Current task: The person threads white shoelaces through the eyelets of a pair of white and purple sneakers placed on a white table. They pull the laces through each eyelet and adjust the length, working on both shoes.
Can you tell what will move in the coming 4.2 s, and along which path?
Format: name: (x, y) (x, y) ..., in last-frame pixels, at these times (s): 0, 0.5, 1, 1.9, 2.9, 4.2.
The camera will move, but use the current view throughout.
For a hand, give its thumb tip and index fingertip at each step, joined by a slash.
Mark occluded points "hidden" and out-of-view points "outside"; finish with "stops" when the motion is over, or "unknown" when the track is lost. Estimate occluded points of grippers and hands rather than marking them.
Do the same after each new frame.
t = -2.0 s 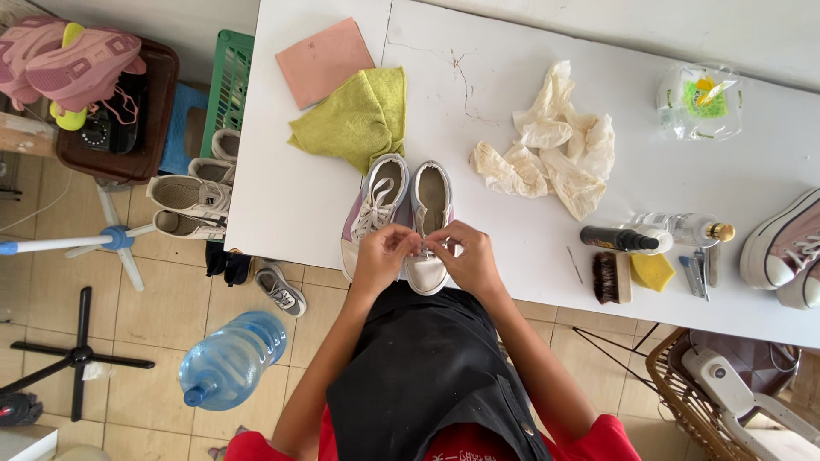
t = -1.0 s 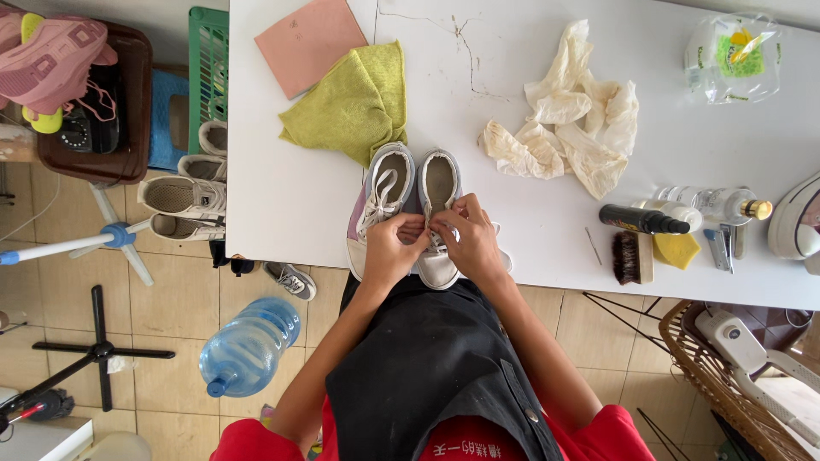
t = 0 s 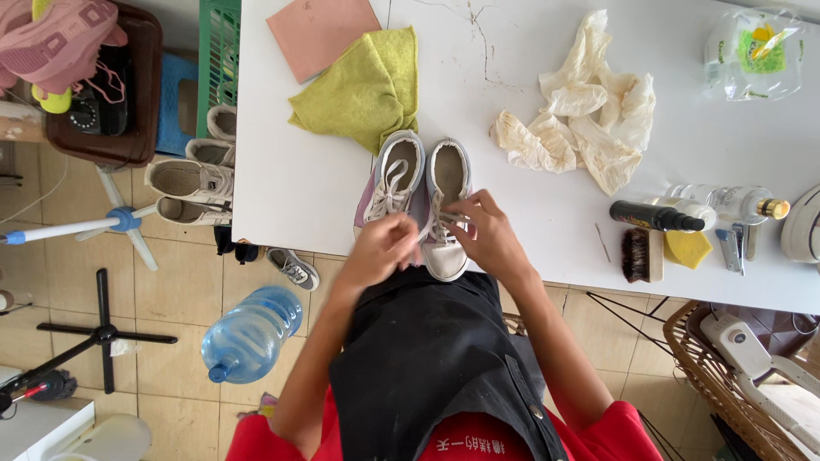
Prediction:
white shoelace: (438, 227) (450, 230) (450, 232) (441, 233) (465, 246) (449, 236)
left hand: (417, 242)/(415, 250) (441, 223)/(435, 228) (447, 239)/(428, 222) (429, 234)/(428, 206) (450, 275)/(461, 238) (448, 251)/(449, 249)
right hand: (445, 227)/(444, 210) (465, 232)/(460, 211) (469, 233)/(472, 211) (443, 237)/(444, 225) (472, 242)/(475, 243) (455, 247)/(452, 244)

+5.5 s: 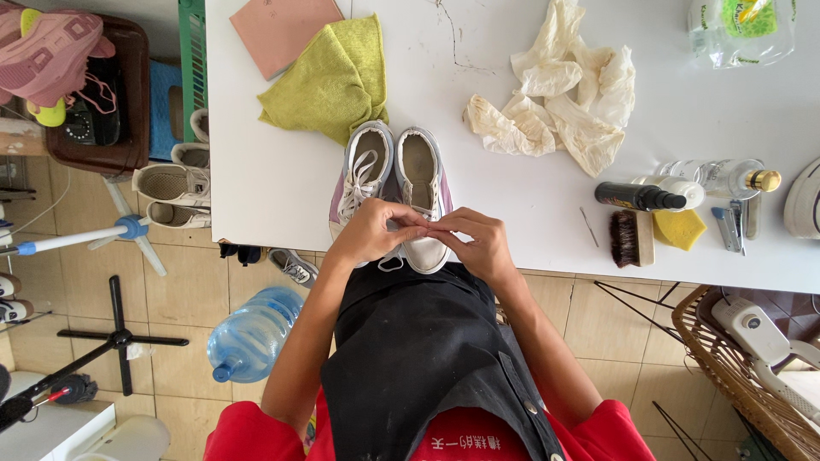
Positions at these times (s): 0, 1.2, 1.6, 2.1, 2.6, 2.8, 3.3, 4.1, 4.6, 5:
left hand: (430, 233)/(430, 228) (426, 200)/(422, 204) (432, 197)/(429, 201) (432, 198)/(428, 202) (436, 200)/(432, 205) (440, 203)/(429, 204) (396, 223)/(389, 228) (395, 221)/(405, 209) (427, 201)/(424, 200) (427, 208)/(423, 208)
right hand: (430, 231)/(428, 225) (452, 176)/(441, 171) (437, 206)/(442, 200) (437, 207)/(441, 201) (440, 205)/(443, 202) (444, 207)/(447, 207) (443, 205)/(447, 202) (472, 214)/(483, 184) (436, 206)/(442, 201) (448, 211)/(443, 208)

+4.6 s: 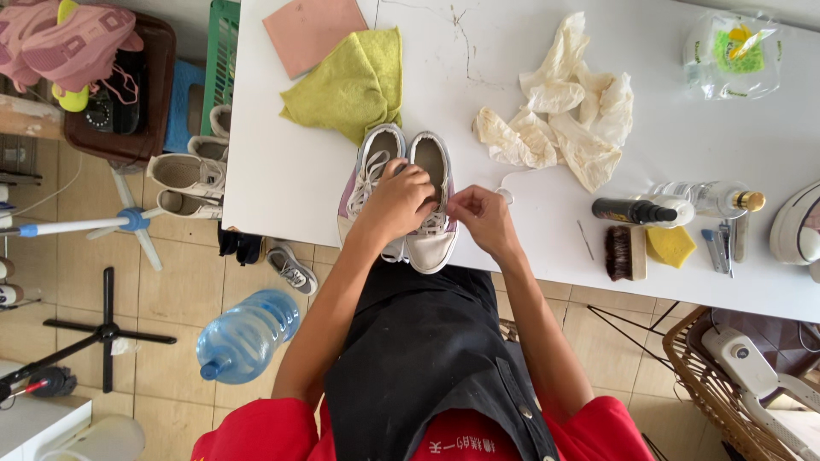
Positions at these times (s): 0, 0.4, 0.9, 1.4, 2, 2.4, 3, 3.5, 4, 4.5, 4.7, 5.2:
white shoelace: (437, 220) (441, 219) (429, 215) (442, 232) (460, 316) (474, 310) (482, 311) (483, 308) (429, 229) (428, 222) stops
left hand: (434, 203)/(430, 202) (433, 210)/(429, 210) (407, 210)/(406, 212) (376, 223)/(393, 240) (501, 195)/(485, 103) (549, 201)/(517, 166) (584, 193)/(539, 162) (584, 174)/(546, 147) (408, 262)/(405, 241) (426, 238)/(424, 238) (424, 226)/(421, 240) (423, 212)/(412, 198)
right hand: (442, 208)/(447, 204) (453, 214)/(449, 210) (445, 209)/(450, 211) (487, 224)/(472, 227) (525, 237)/(583, 137) (629, 117)/(628, 44) (632, 109)/(657, 119) (653, 94)/(670, 112) (455, 214)/(452, 207) (429, 241)/(428, 233) (425, 237)/(423, 227) (434, 206)/(433, 207)

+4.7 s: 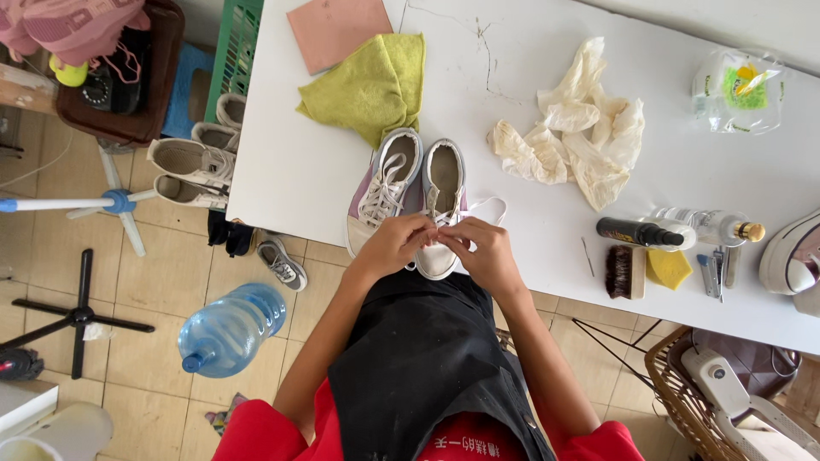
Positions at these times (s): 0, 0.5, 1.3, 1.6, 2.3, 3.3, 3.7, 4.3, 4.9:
left hand: (438, 228)/(434, 242) (437, 214)/(427, 199) (426, 202)/(430, 198) (379, 278)/(377, 289) (377, 264)/(377, 265) (415, 214)/(416, 203) (427, 207)/(421, 211) (417, 218)/(425, 185) (425, 230)/(430, 195)
right hand: (438, 239)/(437, 229) (448, 209)/(447, 210) (436, 203)/(436, 203) (460, 219)/(458, 202) (465, 220)/(465, 202) (461, 197)/(457, 189) (460, 192)/(455, 189) (442, 217)/(436, 211) (481, 225)/(482, 224)

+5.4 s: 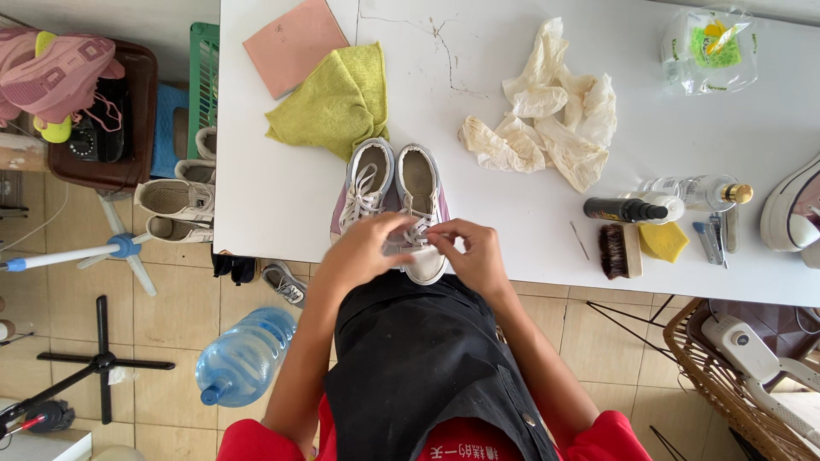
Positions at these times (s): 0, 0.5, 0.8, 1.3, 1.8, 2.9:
white shoelace: (418, 233) (421, 227) (421, 227) (426, 228) (425, 224) (425, 218)
left hand: (419, 257)/(415, 229) (422, 239)/(420, 238) (424, 242)/(426, 228) (425, 217)/(422, 219) (423, 203)/(418, 210) (403, 221)/(395, 223)
right hand: (427, 234)/(426, 229) (428, 237)/(423, 232) (424, 234)/(424, 234) (431, 215)/(434, 212) (451, 194)/(444, 188) (509, 213)/(509, 215)

